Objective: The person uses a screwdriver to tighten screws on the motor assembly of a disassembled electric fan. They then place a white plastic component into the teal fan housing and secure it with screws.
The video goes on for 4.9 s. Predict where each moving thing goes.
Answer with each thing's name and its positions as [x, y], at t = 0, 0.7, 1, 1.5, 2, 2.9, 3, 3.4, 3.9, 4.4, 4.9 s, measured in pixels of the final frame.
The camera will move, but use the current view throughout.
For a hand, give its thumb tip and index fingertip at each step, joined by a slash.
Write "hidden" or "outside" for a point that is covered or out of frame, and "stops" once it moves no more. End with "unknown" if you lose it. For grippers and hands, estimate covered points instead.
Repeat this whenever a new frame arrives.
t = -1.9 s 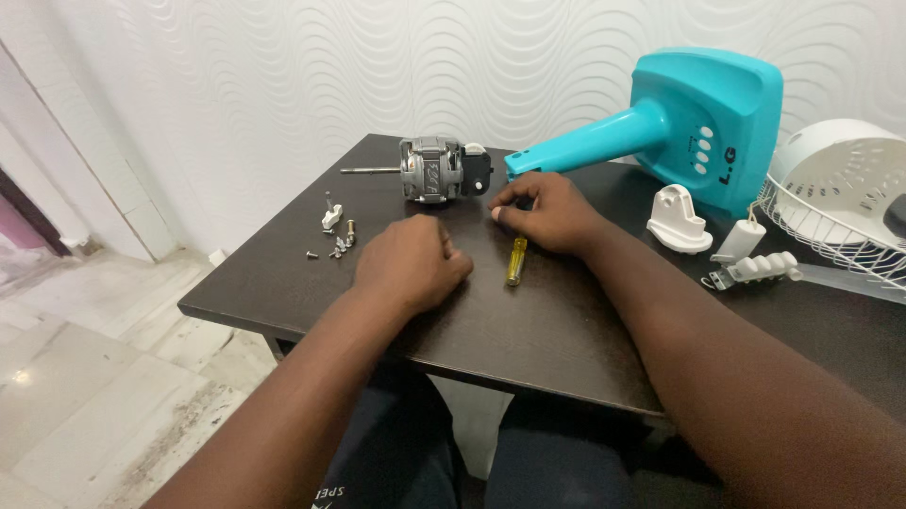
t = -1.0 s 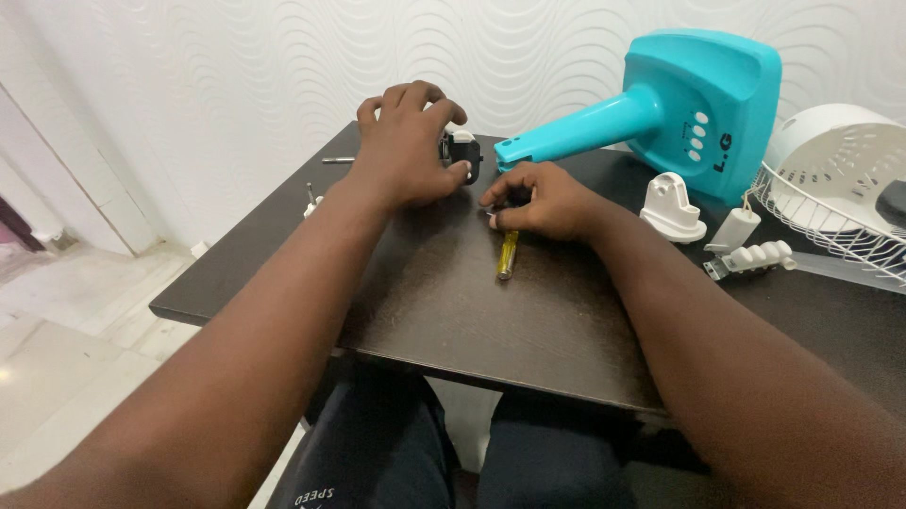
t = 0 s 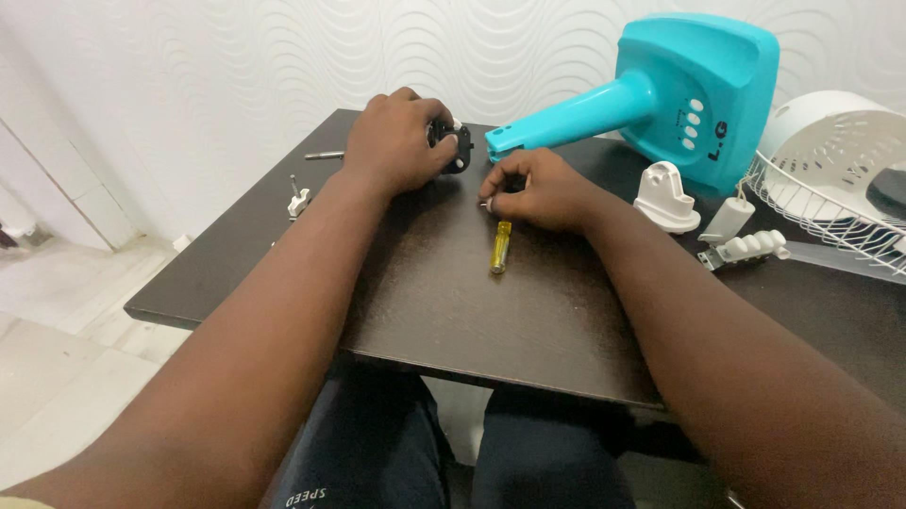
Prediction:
yellow-handled screwdriver: [501, 240] [501, 240] [501, 240] [501, 240] [501, 240] [501, 240] [501, 240] [501, 240] [491, 213] [491, 158] [506, 145]
small silver screw: [483, 204] [485, 204] [482, 203] [480, 168] [488, 142] [488, 143] [489, 144] hidden hidden hidden hidden
left hand: [449, 142]/[445, 124] [450, 145]/[440, 129] [447, 141]/[438, 133] [449, 143]/[443, 132] [470, 148]/[461, 138] [465, 140]/[459, 126] [466, 138]/[458, 125] [439, 133]/[428, 113] [433, 129]/[421, 117] [429, 123]/[417, 112] [440, 144]/[417, 116]
right hand: [492, 210]/[483, 202] [496, 209]/[491, 202] [491, 207]/[490, 204] [484, 172]/[489, 168] [494, 147]/[499, 141] [494, 155]/[504, 148] [494, 154]/[504, 146] [475, 198]/[498, 196] [498, 217]/[493, 191] [495, 168]/[492, 150] [497, 154]/[501, 134]

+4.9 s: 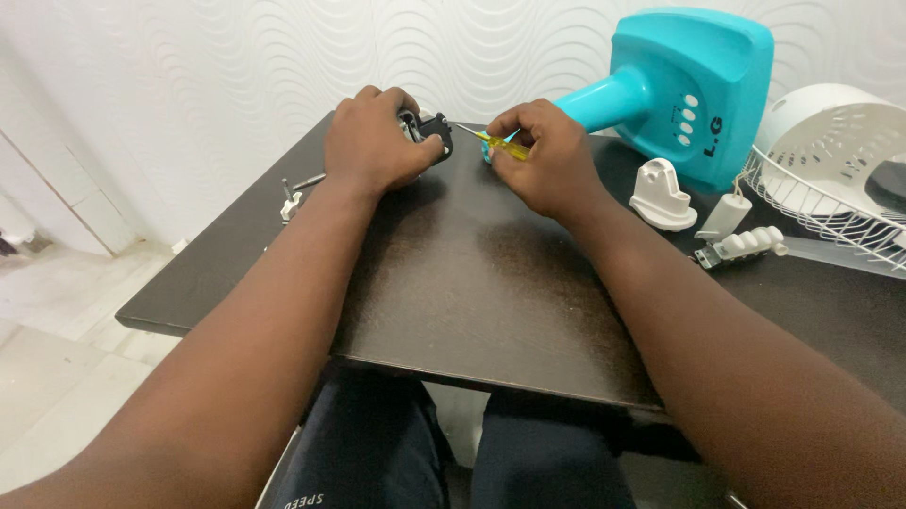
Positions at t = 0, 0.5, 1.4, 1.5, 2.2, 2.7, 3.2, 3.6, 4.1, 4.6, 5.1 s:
yellow-handled screwdriver: [500, 143] [493, 158] [483, 167] [482, 168] [499, 151] [500, 153] [492, 155] [486, 158] [481, 163] [480, 167] [483, 171]
left hand: [434, 143]/[410, 116] [434, 127]/[420, 117] [428, 128]/[418, 116] [426, 130]/[419, 118] [430, 130]/[420, 117] [426, 129]/[419, 116] [416, 119]/[409, 105] [419, 120]/[411, 105] [430, 128]/[422, 116] [439, 145]/[419, 116] [446, 152]/[425, 125]
right hand: [492, 152]/[495, 133] [493, 161]/[495, 148] [472, 174]/[465, 162] [470, 175]/[465, 163] [484, 155]/[490, 145] [484, 157]/[491, 145] [478, 158]/[482, 149] [469, 162]/[471, 150] [466, 168]/[468, 152] [465, 167]/[474, 166] [465, 172]/[472, 165]

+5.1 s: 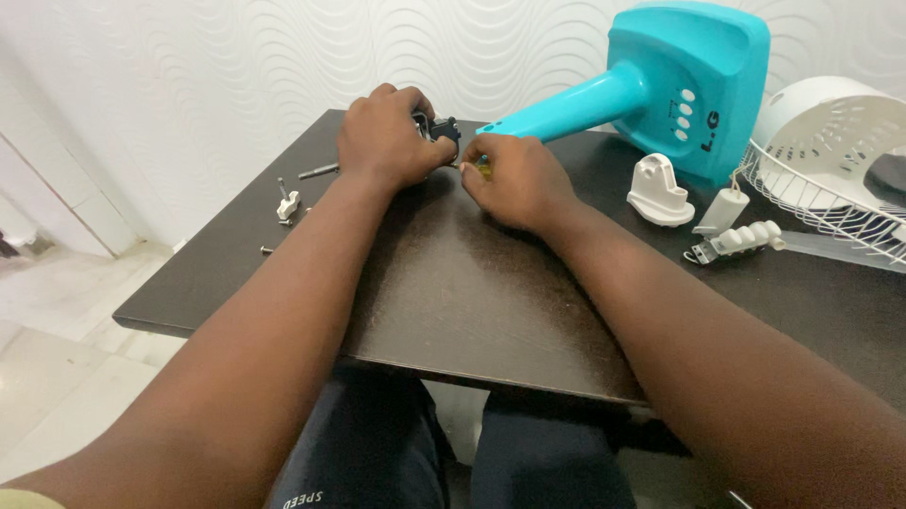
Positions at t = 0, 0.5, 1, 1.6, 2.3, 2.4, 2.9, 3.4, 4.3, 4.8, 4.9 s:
yellow-handled screwdriver: [481, 168] [494, 153] [497, 136] [500, 142] [494, 141] [495, 145] [502, 146] [481, 139] [495, 140] [477, 137] [477, 137]
left hand: [444, 149]/[423, 122] [441, 135]/[423, 122] [440, 129]/[425, 121] [442, 134]/[428, 122] [444, 135]/[428, 125] [444, 137]/[427, 124] [448, 138]/[431, 122] [446, 137]/[431, 127] [447, 136]/[431, 122] [453, 146]/[431, 118] [451, 159]/[434, 119]
right hand: [463, 169]/[470, 162] [475, 149]/[486, 140] [486, 142]/[494, 126] [484, 141]/[502, 129] [483, 128]/[506, 144] [480, 148]/[504, 141] [484, 142]/[505, 145] [481, 137]/[496, 154] [484, 142]/[493, 129] [478, 140]/[503, 153] [479, 138]/[502, 150]

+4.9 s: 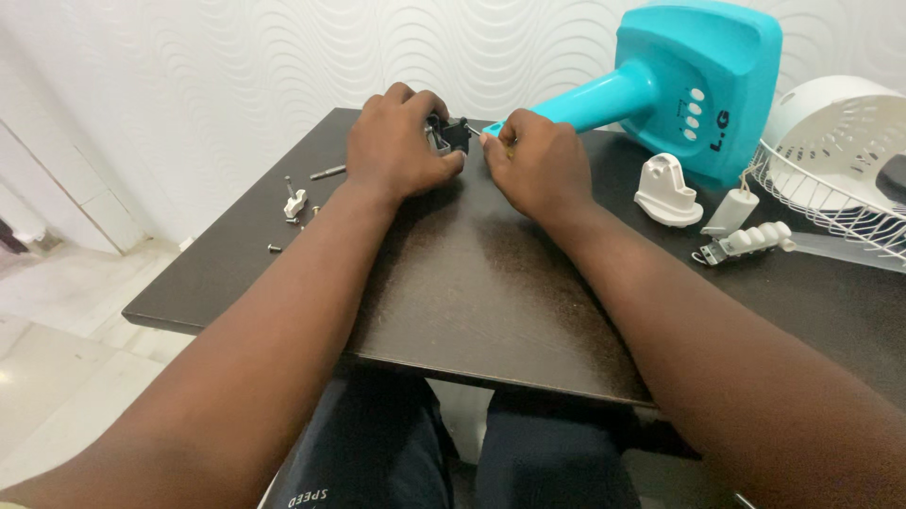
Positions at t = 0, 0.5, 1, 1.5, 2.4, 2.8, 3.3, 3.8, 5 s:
yellow-handled screwdriver: [481, 136] [503, 143] [503, 139] [500, 140] [501, 133] [501, 138] [504, 132] [485, 131] [503, 135]
right hand: [483, 137]/[506, 150] [487, 142]/[508, 145] [493, 145]/[510, 141] [492, 145]/[503, 129] [491, 139]/[492, 120] [490, 141]/[504, 124] [494, 136]/[508, 127] [490, 127]/[509, 150] [499, 144]/[502, 126]

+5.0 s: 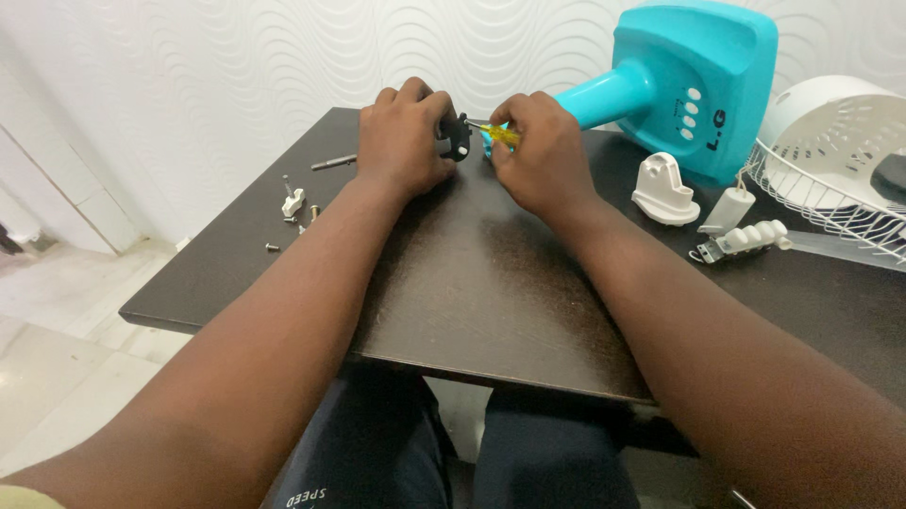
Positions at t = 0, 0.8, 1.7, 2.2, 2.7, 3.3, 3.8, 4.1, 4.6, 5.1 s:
yellow-handled screwdriver: [500, 133] [481, 129] [495, 133] [496, 135] [487, 131] [483, 131] [481, 130] [484, 135] [495, 140] [495, 140]
right hand: [496, 142]/[499, 124] [483, 127]/[506, 151] [482, 134]/[503, 135] [490, 141]/[502, 127] [484, 131]/[495, 137] [485, 122]/[501, 144] [485, 124]/[499, 134] [489, 119]/[500, 139] [490, 134]/[503, 137] [485, 144]/[504, 132]

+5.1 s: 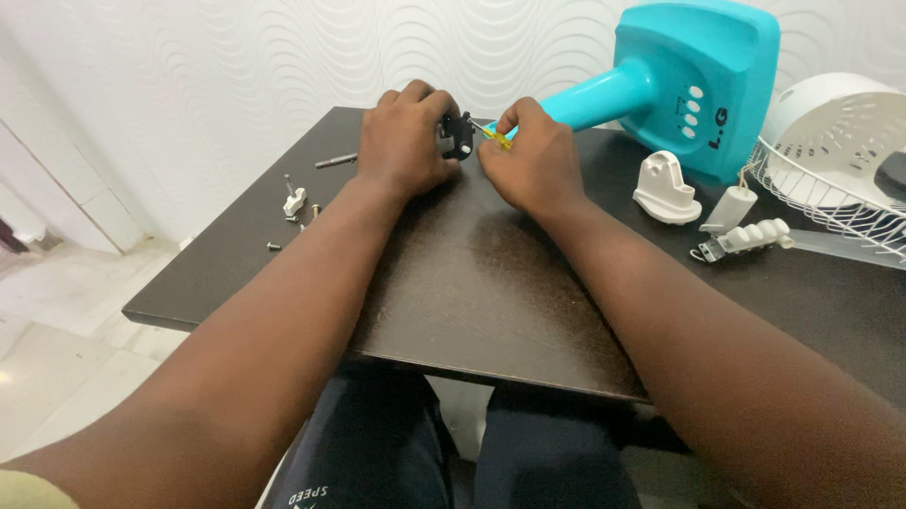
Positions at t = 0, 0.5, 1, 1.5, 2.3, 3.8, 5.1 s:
right hand: [489, 142]/[507, 130] [493, 140]/[504, 127] [491, 125]/[505, 152] [497, 138]/[512, 123] [488, 133]/[502, 127] [490, 132]/[503, 131] [490, 130]/[506, 136]

